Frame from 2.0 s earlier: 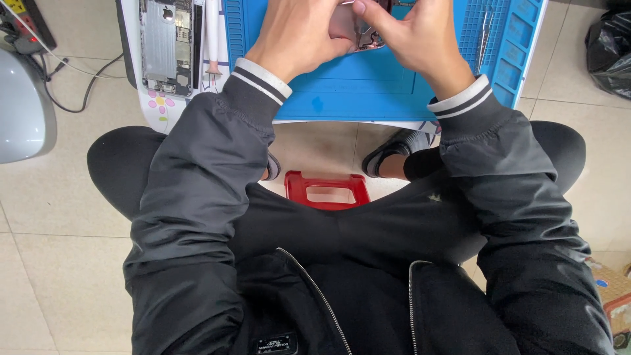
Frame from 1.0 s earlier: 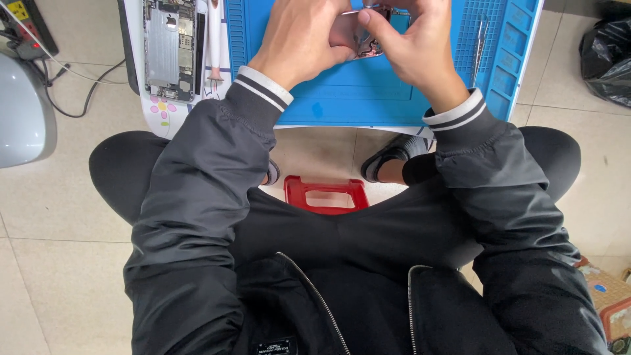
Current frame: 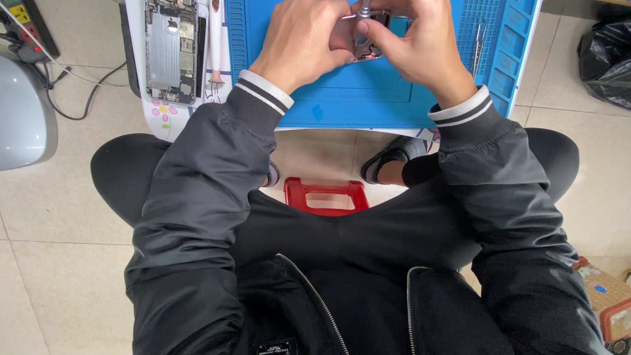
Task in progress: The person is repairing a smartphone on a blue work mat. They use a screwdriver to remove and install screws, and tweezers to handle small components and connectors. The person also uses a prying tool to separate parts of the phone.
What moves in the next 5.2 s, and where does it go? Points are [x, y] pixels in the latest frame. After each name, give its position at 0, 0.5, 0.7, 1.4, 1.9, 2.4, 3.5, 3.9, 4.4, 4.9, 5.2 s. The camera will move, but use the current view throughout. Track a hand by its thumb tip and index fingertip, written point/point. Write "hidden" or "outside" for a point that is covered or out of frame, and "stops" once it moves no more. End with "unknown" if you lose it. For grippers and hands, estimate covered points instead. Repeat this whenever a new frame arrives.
rose gold phone housing: [343, 38] [344, 39] [344, 39] [344, 39] [344, 39] [344, 38] [344, 40] [349, 44] [351, 57] [352, 51] [352, 51]
silver precision screwdriver: [363, 24] [368, 24] [369, 24] [367, 28] [367, 28] [367, 26] [387, 32] [394, 35] [405, 69] [398, 61] [396, 61]
left hand: [351, 53]/[342, 19] [351, 53]/[338, 27] [352, 53]/[337, 27] [352, 53]/[340, 28] [351, 52]/[336, 28] [351, 52]/[336, 27] [352, 51]/[343, 27] [350, 52]/[339, 39] [348, 50]/[346, 47] stops
right hand: [362, 20]/[367, 3] [368, 15]/outside [366, 15]/[380, 0] [365, 15]/[371, 7] [365, 16]/[374, 3] [365, 17]/[376, 3] unknown

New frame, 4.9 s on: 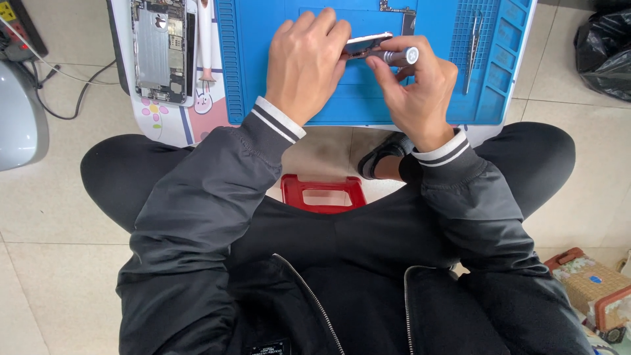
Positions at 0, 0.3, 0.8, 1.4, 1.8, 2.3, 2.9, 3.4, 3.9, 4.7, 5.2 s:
rose gold phone housing: [345, 47] [345, 48] [345, 46] [346, 47] [346, 48] [346, 48] [346, 47] [346, 47] [346, 45] [342, 37] [340, 32]
silver precision screwdriver: [391, 57] [389, 57] [388, 56] [390, 57] [388, 58] [387, 58] [382, 56] [382, 51] [375, 42] [358, 17] [358, 16]
right hand: [372, 55]/[386, 49] [370, 55]/[382, 48] [368, 55]/[380, 48] [369, 55]/[381, 48] [367, 55]/[379, 48] [368, 56]/[378, 50] [362, 54]/[377, 48] [361, 51]/[377, 43] [358, 38]/[370, 38] [345, 4]/outside outside

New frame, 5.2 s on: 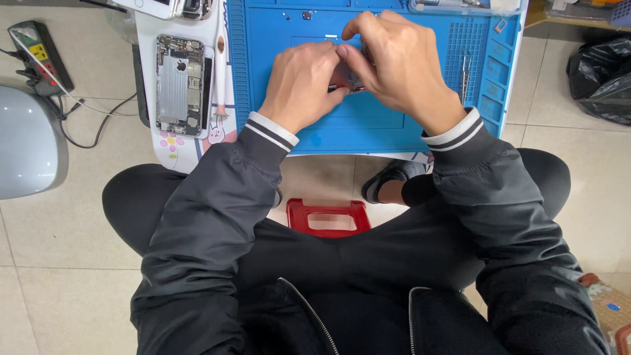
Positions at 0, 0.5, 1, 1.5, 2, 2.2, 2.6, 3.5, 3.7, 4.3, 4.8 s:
rose gold phone housing: [341, 73] [339, 76] [339, 75] [338, 76] [338, 78] [339, 78] [341, 78] [380, 78] [378, 95] [379, 162] [371, 156]
silver precision screwdriver: [357, 61] [355, 67] [350, 64] [353, 66] hidden hidden hidden [427, 90] [440, 102] [443, 134] [439, 134]
left hand: [342, 85]/[334, 77] [340, 87]/[333, 77] [342, 86]/[334, 78] [340, 88]/[333, 80] [344, 90]/[330, 82] [345, 88]/[330, 80] [343, 87]/[333, 80] [389, 93]/[385, 71] [383, 104]/[382, 101] [371, 143]/[401, 123] [358, 137]/[393, 116]
right hand: [348, 45]/[352, 42] [355, 47]/[349, 39] [350, 47]/[341, 40] [352, 52]/[347, 47] [346, 58]/[351, 50] [348, 61]/[355, 58] [349, 61]/[359, 51] [420, 83]/[407, 82] [403, 95]/[399, 98] [412, 143]/[406, 153] [409, 143]/[413, 157]

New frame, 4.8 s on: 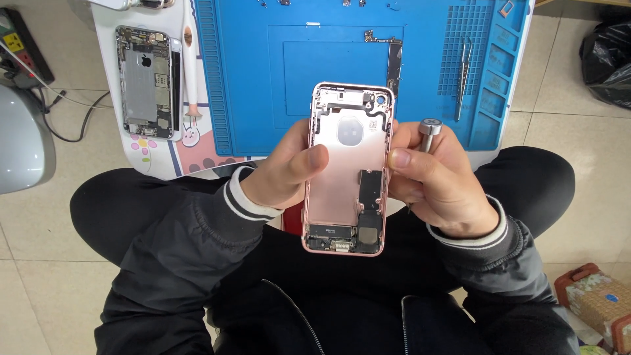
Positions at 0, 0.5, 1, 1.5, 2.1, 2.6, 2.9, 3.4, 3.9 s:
rose gold phone housing: [348, 169] [341, 144] [289, 75] [318, 77] [319, 63] stops
silver precision screwdriver: [426, 143] [422, 135] [374, 123] [375, 78] [337, 55] [335, 58] [332, 61] [329, 63] [322, 60]
left hand: [327, 155]/[375, 121] [353, 138]/[357, 139] [287, 69]/[300, 57] [308, 70]/[323, 72] [321, 65]/[307, 76] [320, 63]/[306, 77] [319, 62]/[307, 77] [308, 62]/[309, 74] [316, 68]/[301, 74]
right hand: [392, 154]/[397, 168] [373, 140]/[376, 145] [373, 110]/[360, 104] [369, 71]/[378, 74] [331, 47]/[346, 51] [328, 49]/[344, 53] [329, 50]/[342, 55] [321, 51]/[327, 46] [319, 59]/[316, 47]

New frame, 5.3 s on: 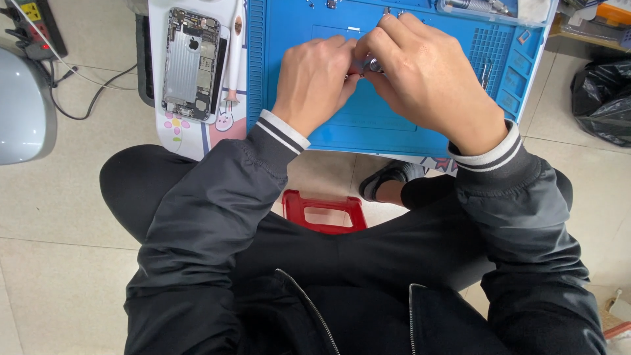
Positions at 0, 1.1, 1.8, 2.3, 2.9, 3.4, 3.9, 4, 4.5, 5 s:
silver precision screwdriver: [372, 65] [412, 83] [401, 77] [399, 73] [398, 75] [397, 74] [397, 73] [394, 73] [386, 66] [382, 63]
right hand: [367, 57]/[372, 56] [394, 88]/[410, 70] [387, 75]/[395, 67] [385, 73]/[392, 65] [385, 73]/[391, 66] [385, 73]/[391, 67] [383, 73]/[390, 68] [381, 71]/[389, 68] [377, 66]/[383, 65] [375, 66]/[383, 59]

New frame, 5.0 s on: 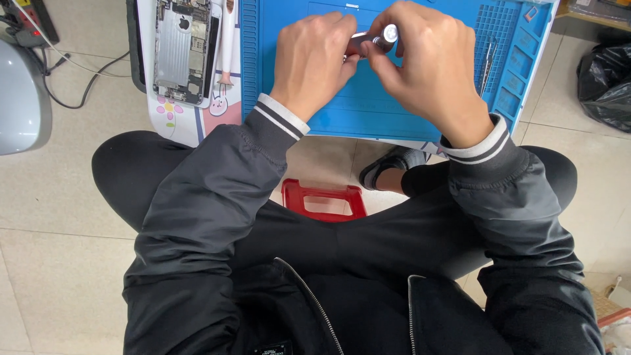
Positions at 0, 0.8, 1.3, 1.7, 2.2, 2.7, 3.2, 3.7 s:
silver precision screwdriver: [381, 40] [374, 33] [376, 27] [374, 30] [372, 31] [371, 30] [373, 30] [366, 44]
right hand: [373, 44]/[381, 36] [370, 19]/[377, 16] [346, 20]/[379, 12] [360, 20]/[369, 14] [358, 20]/[375, 15] [354, 26]/[371, 15] [349, 18]/[382, 21] [348, 41]/[370, 37]

